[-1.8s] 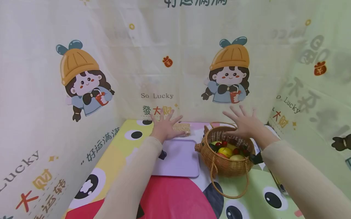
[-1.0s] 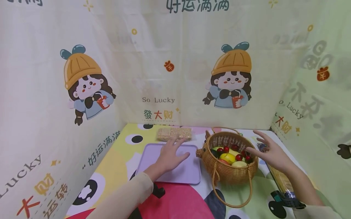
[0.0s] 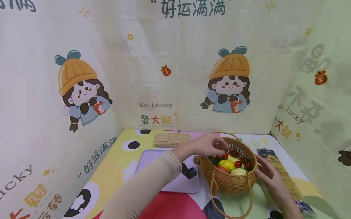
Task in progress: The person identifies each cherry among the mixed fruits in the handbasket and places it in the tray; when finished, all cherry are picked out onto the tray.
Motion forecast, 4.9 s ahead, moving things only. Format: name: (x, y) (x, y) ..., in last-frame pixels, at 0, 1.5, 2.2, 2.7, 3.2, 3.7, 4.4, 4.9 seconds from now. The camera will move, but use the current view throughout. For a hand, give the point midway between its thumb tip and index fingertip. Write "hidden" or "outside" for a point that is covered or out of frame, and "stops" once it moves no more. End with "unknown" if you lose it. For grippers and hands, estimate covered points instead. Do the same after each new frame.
red cherry: (225, 156) hidden (235, 153) (226, 160) (187, 182) (179, 163) (185, 160) (184, 160)
left hand: (227, 154) (230, 158) (238, 157) (228, 163) (189, 185) (181, 166) (187, 163) (187, 161)

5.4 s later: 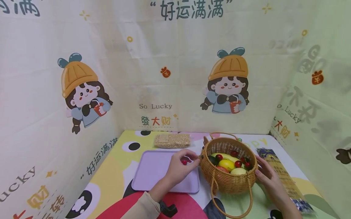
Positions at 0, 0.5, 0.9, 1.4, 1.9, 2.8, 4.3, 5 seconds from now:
red cherry: (219, 158) hidden hidden hidden hidden (232, 158) (170, 158) (171, 161)
left hand: (199, 160) (231, 157) (228, 160) (226, 163) (227, 162) (235, 161) (173, 161) (173, 164)

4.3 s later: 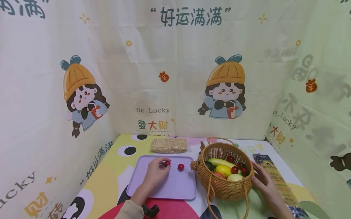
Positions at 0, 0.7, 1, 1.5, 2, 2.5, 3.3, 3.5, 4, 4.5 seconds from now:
left hand: (170, 166) (169, 169) (169, 168) (177, 169) (222, 171) (235, 164) (239, 170) (238, 172) (238, 170) (235, 164)

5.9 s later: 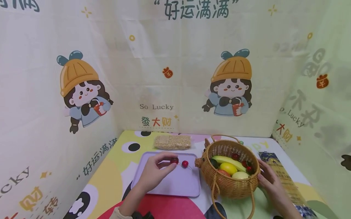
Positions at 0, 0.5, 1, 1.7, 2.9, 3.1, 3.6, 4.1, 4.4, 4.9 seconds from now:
red cherry: (174, 161) (157, 160) stops
left hand: (177, 162) (158, 160) (157, 162) (159, 162) (235, 179) (244, 171) (244, 163) (248, 165) (251, 167) (254, 175)

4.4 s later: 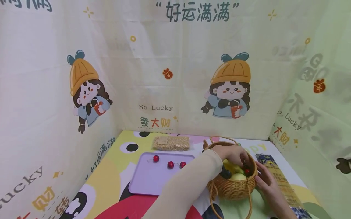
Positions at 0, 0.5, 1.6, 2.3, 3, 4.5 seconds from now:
red cherry: (247, 172) hidden (240, 164) (232, 167) (192, 171) (183, 189)
left hand: (249, 169) (252, 177) (241, 168) (235, 172) (194, 175) (188, 186)

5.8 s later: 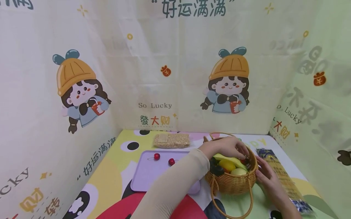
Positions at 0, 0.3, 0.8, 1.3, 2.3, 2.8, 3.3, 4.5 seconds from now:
dark red cherry: hidden hidden hidden hidden hidden (227, 164) (191, 178) (170, 178)
left hand: (247, 159) (246, 158) (248, 160) (248, 164) (249, 162) (233, 169) (195, 183) (173, 183)

